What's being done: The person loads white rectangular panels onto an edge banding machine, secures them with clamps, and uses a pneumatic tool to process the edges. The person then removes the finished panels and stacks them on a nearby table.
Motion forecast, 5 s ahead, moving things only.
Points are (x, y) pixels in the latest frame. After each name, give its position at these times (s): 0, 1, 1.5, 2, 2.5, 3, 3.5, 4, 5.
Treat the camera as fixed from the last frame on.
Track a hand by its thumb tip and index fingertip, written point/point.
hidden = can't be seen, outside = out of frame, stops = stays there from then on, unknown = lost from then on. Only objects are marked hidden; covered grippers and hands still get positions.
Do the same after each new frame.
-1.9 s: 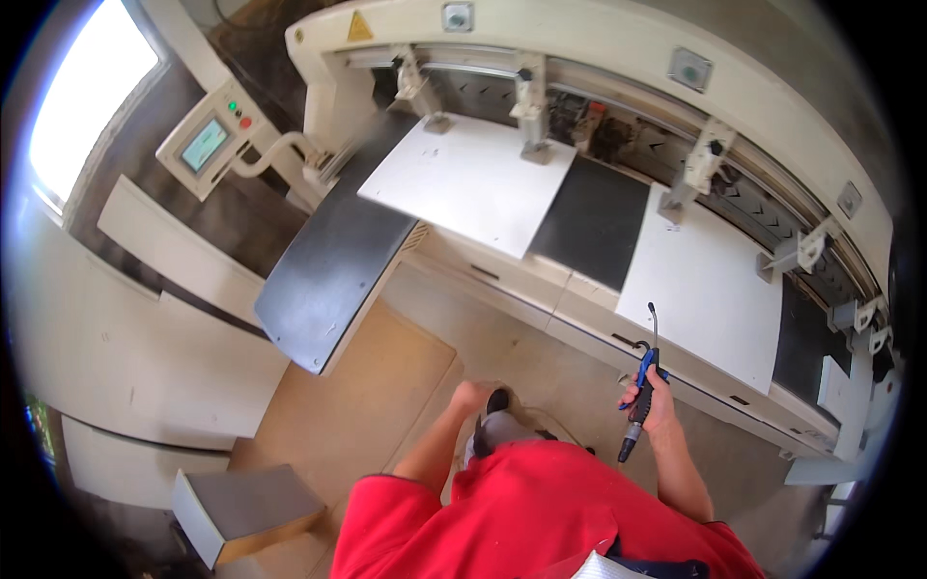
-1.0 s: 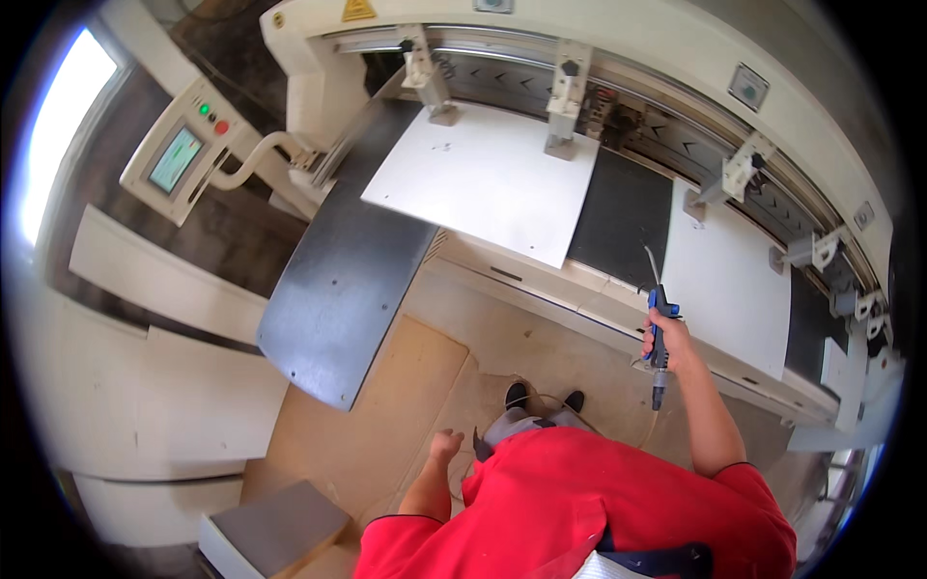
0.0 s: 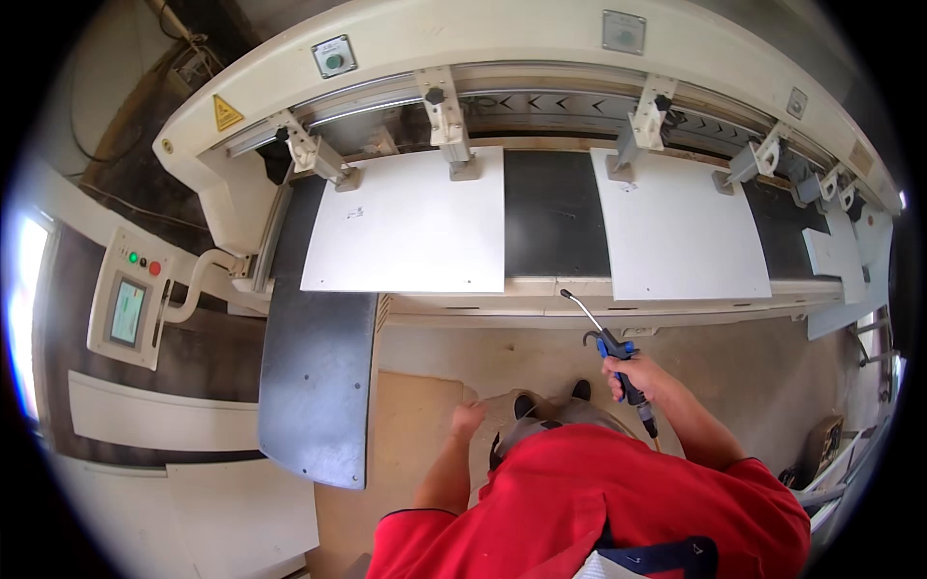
blue and black air blow gun: (621, 368) (624, 288) (630, 262) (597, 328) (558, 361) (717, 346) (735, 386) (736, 385) (732, 366)
large white panel: (410, 224) (409, 231) (411, 233) (397, 267) (368, 410) (337, 407) stops
left hand: (483, 405)/(480, 403) (457, 294)/(468, 298) (460, 294)/(471, 297) (414, 364)/(428, 364) (391, 513)/(398, 504) (381, 493)/(390, 487) (463, 459)/(467, 466) (528, 440)/(527, 454) (533, 438)/(530, 446)
right hand: (607, 359)/(608, 372) (613, 282)/(614, 295) (619, 256)/(620, 269) (587, 333)/(593, 344) (541, 353)/(551, 365) (721, 325)/(713, 340) (733, 370)/(729, 382) (732, 373)/(726, 383) (735, 345)/(725, 361)

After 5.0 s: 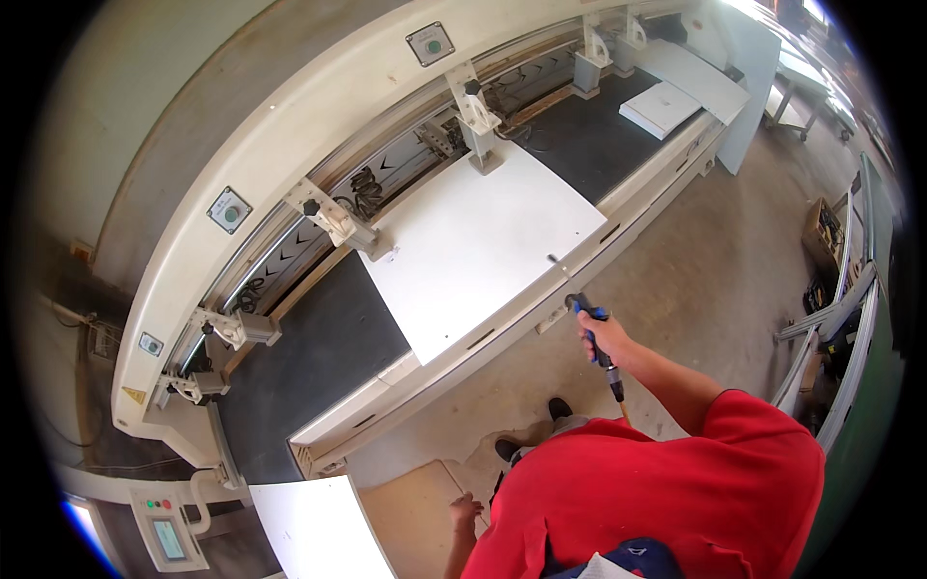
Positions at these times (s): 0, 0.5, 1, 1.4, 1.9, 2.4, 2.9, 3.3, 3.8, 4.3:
blue and black air blow gun: (595, 331) (614, 330) (608, 340) (636, 299) (576, 360) (570, 334) (587, 321) (613, 272) (634, 203) (546, 285)
large white panel: (478, 243) (478, 243) (478, 243) (478, 243) (478, 243) (478, 243) (483, 246) (481, 247) (485, 253) (435, 369)
left hand: (470, 490)/(475, 496) (481, 462)/(485, 467) (480, 464)/(484, 466) (484, 469)/(489, 473) (489, 468)/(493, 474) (461, 404)/(469, 409) (439, 354)/(453, 356) (420, 357)/(435, 356) (436, 369)/(453, 370) (391, 494)/(399, 490)
right hand: (581, 312)/(586, 332) (602, 310)/(605, 330) (593, 328)/(599, 345) (621, 284)/(624, 304) (559, 354)/(569, 366) (553, 329)/(562, 342) (571, 311)/(577, 327) (599, 260)/(605, 277) (615, 185)/(623, 199) (526, 270)/(526, 279)

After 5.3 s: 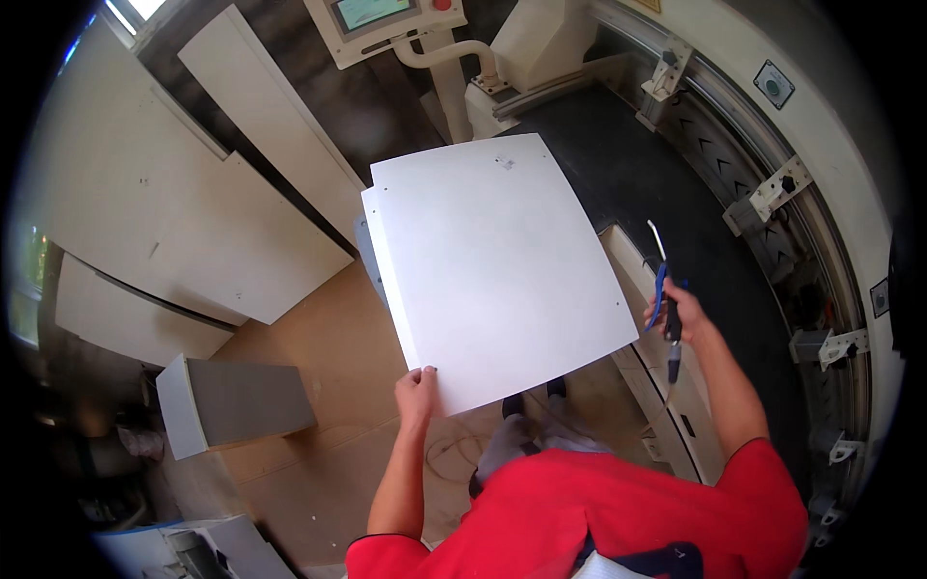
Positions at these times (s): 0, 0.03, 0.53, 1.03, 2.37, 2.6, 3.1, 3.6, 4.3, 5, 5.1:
blue and black air blow gun: (668, 298) (675, 289) (668, 206) (668, 206) hidden hidden hidden hidden hidden hidden hidden
large white panel: (378, 246) (378, 246) (376, 230) (281, 345) hidden hidden hidden hidden hidden hidden hidden
large white panel: (497, 268) (497, 266) (489, 268) (452, 372) outside outside outside (766, 560) stops
stack of small white panels: (774, 542) (774, 542) (774, 542) (774, 542) (774, 542) (774, 542) (774, 542) (769, 539) (749, 547) (760, 568) (759, 566)
left hand: (434, 370)/(431, 377) (427, 369)/(422, 376) (425, 352)/(422, 362) (514, 526)/(471, 519) outside outside outside/(758, 570) (763, 543)/(768, 534) (742, 542)/(740, 537) (777, 558)/(778, 547) (767, 561)/(772, 547)
right hand: (668, 276)/(654, 300) (675, 260)/(663, 284) (585, 285)/(584, 292) (554, 320)/(534, 339) outside outside outside outside (759, 556)/(766, 543) outside outside

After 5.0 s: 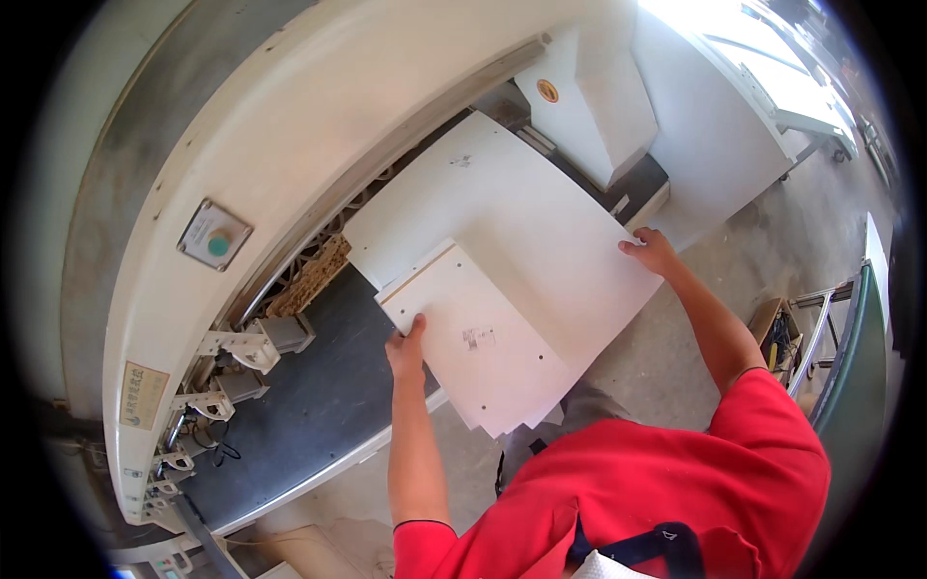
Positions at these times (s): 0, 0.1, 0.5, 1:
large white panel: (519, 249) (518, 250) (509, 253) (524, 340)
stack of small white panels: (471, 336) (476, 330) (465, 332) (475, 430)
left hand: (421, 326)/(403, 329) (435, 346)/(400, 351) (451, 375)/(454, 375) (426, 429)/(430, 417)
right hand: (620, 247)/(637, 237) (623, 250)/(631, 252) (607, 258)/(602, 270) (605, 333)/(591, 348)

